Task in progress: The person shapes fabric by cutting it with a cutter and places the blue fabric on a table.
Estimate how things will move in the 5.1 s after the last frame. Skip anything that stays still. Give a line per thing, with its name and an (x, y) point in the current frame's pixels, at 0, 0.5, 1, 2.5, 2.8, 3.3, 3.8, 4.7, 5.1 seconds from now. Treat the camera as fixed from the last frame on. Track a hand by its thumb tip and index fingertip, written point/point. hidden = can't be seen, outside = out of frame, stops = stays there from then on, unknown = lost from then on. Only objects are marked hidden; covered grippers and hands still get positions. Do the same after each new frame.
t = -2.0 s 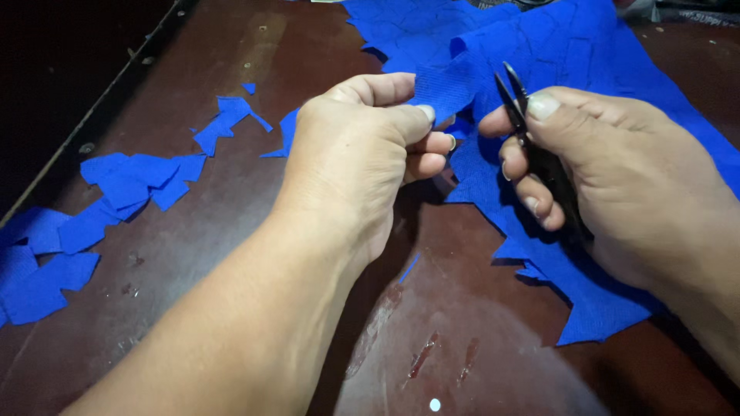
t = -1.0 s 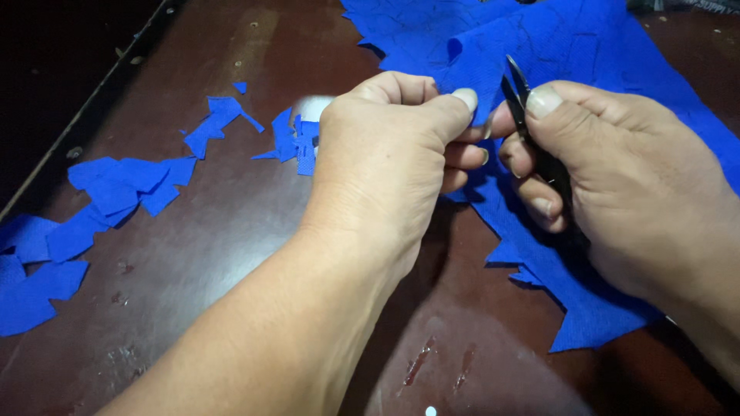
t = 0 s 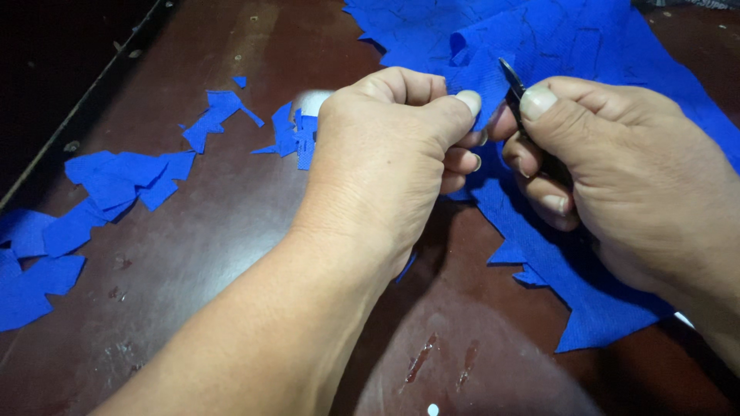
black thread snips: (541, 153) (543, 153) (543, 154) (574, 144) (585, 132) (573, 143) (545, 166) (543, 172) (541, 175)
small blue fabric piece: (479, 83) (478, 82) (482, 83) (494, 123) (492, 114) (444, 76) stops
left hand: (476, 93)/(461, 107) (472, 94)/(456, 105) (476, 98)/(461, 107) (462, 148)/(485, 106) (467, 132)/(451, 79) (459, 81)/(424, 92) (451, 94)/(425, 105) (453, 102)/(440, 98) (456, 98)/(437, 99)
right hand: (522, 91)/(494, 131) (527, 92)/(494, 128) (522, 93)/(498, 136) (537, 90)/(514, 94) (524, 122)/(541, 102) (570, 63)/(506, 103) (517, 107)/(469, 137) (514, 110)/(477, 148) (512, 114)/(482, 155)

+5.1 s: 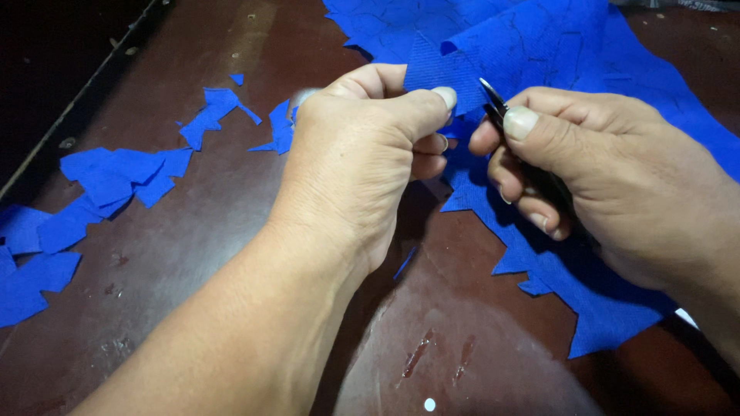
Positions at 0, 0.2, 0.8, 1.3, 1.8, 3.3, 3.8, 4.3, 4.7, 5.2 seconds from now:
black thread snips: (536, 171) (537, 170) (557, 151) (562, 132) (564, 130) (526, 157) stops
small blue fabric piece: (444, 76) (445, 77) (452, 82) (487, 114) (478, 109) (436, 61) (439, 66) (440, 72) (444, 74) (446, 73)
left hand: (453, 94)/(434, 95) (452, 95)/(434, 92) (437, 108)/(435, 78) (469, 136)/(471, 97) (461, 96)/(441, 78) (441, 77)/(411, 93) (445, 81)/(418, 97) (464, 92)/(427, 97) (461, 103)/(434, 104) (457, 106)/(444, 97)
right hand: (508, 111)/(478, 151) (508, 109)/(478, 150) (544, 88)/(498, 119) (502, 143)/(504, 109) (507, 132)/(506, 106) (511, 96)/(465, 141) (507, 98)/(467, 145) (504, 95)/(470, 143) stops

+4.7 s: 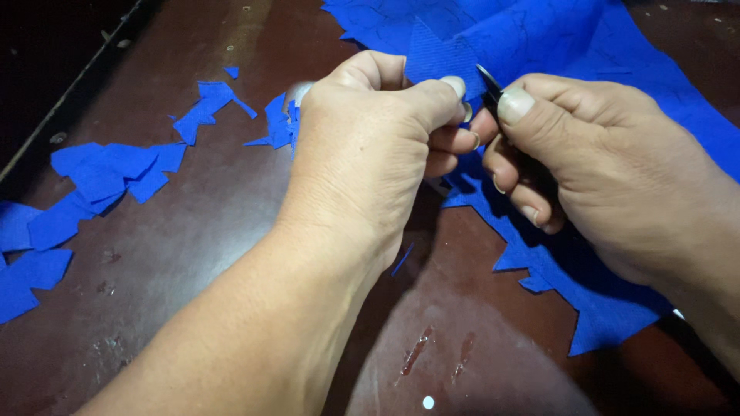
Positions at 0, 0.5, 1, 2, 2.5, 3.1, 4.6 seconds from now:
black thread snips: (523, 155) (526, 153) (547, 146) (547, 148) (545, 149) (538, 158) (527, 161)
small blue fabric piece: (443, 62) (445, 61) (459, 98) (451, 110) (419, 59) (449, 80) (435, 70)
left hand: (461, 93)/(432, 94) (457, 96)/(443, 87) (463, 107)/(458, 69) (452, 106)/(451, 66) (441, 76)/(405, 76) (426, 94)/(434, 81) (442, 79)/(416, 79)
right hand: (502, 89)/(476, 141) (504, 88)/(473, 136) (534, 74)/(491, 116) (536, 77)/(498, 117) (532, 80)/(489, 116) (518, 93)/(477, 132) (504, 99)/(467, 143)

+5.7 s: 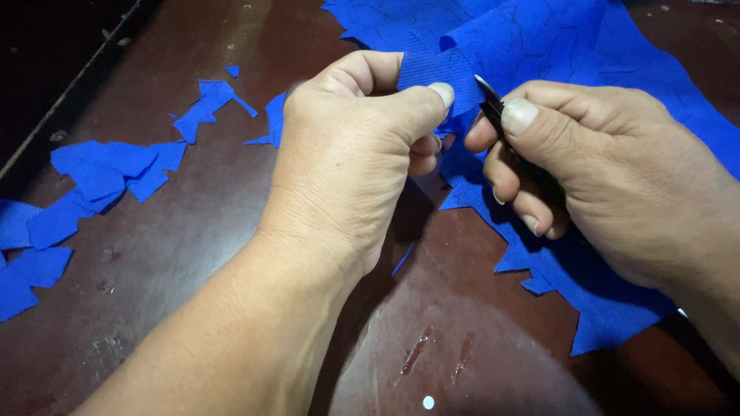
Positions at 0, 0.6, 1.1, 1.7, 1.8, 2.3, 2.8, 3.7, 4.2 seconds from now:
small blue fabric piece: (441, 74) (443, 75) (433, 77) (438, 77) (437, 80) (448, 83) (446, 73) (453, 81) (454, 83)
left hand: (447, 91)/(433, 89) (448, 91)/(434, 89) (430, 86)/(407, 55) (452, 98)/(441, 101) (456, 102)/(449, 97) (447, 78)/(415, 91) (439, 87)/(417, 65) (432, 85)/(422, 74) (435, 85)/(425, 74)
right hand: (503, 101)/(471, 146) (503, 102)/(474, 143) (505, 100)/(468, 146) (493, 114)/(470, 159) (492, 112)/(470, 159) (495, 111)/(470, 158) (498, 107)/(469, 155) (497, 116)/(468, 159) (494, 116)/(468, 162)

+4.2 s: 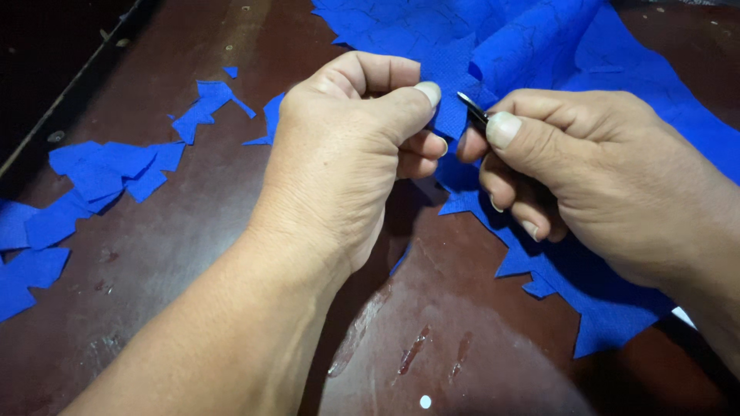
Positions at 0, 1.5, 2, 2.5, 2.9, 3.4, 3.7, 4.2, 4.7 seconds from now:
black thread snips: (515, 170) (515, 170) (521, 165) (535, 158) (526, 168) (524, 166) (528, 159) (529, 170) (525, 164)
small blue fabric piece: (451, 84) (459, 89) (434, 80) (430, 76) (445, 82) (454, 87) (453, 86) (448, 79) (446, 87)
left hand: (432, 86)/(422, 75) (456, 101)/(443, 90) (440, 87)/(412, 83) (431, 72)/(409, 82) (448, 67)/(426, 82) (455, 90)/(443, 89) (449, 97)/(438, 75) (456, 75)/(424, 94) (451, 89)/(443, 76)
right hand: (491, 118)/(465, 163) (485, 120)/(491, 178) (497, 111)/(491, 170) (516, 99)/(464, 136) (507, 106)/(459, 148) (503, 106)/(471, 159) (511, 102)/(488, 154) (515, 114)/(463, 151) (509, 103)/(455, 147)

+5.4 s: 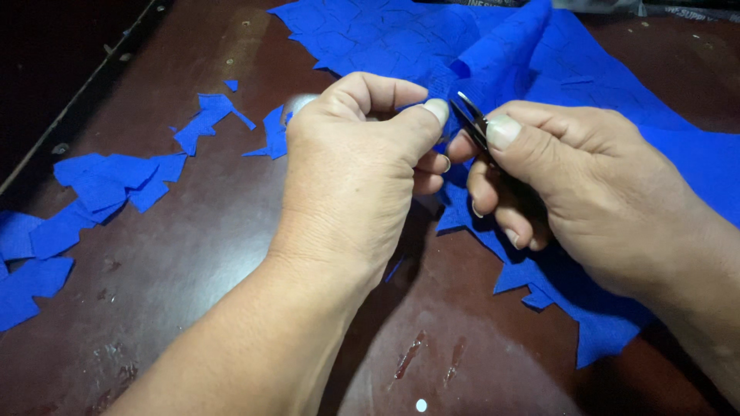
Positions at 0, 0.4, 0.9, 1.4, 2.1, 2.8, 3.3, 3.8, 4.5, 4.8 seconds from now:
black thread snips: (509, 176) (517, 176) (526, 156) (494, 185) (499, 184) (495, 181) stops
small blue fabric piece: (444, 97) (442, 102) (448, 99) (429, 107) (434, 99) (436, 105) (435, 105) (438, 108) (429, 105) (437, 107)
left hand: (440, 104)/(431, 105) (435, 95)/(423, 95) (423, 95)/(422, 88) (430, 111)/(425, 113) (440, 109)/(444, 106) (442, 102)/(440, 112) (438, 115)/(440, 117) (448, 115)/(440, 125) (436, 106)/(434, 119) (446, 115)/(442, 123)
right hand: (492, 121)/(450, 158) (504, 120)/(451, 147) (515, 95)/(467, 127) (482, 127)/(436, 170) (489, 124)/(449, 169) (480, 123)/(447, 167) (475, 127)/(445, 163) (469, 124)/(458, 171) (481, 121)/(446, 162) (474, 123)/(450, 169)

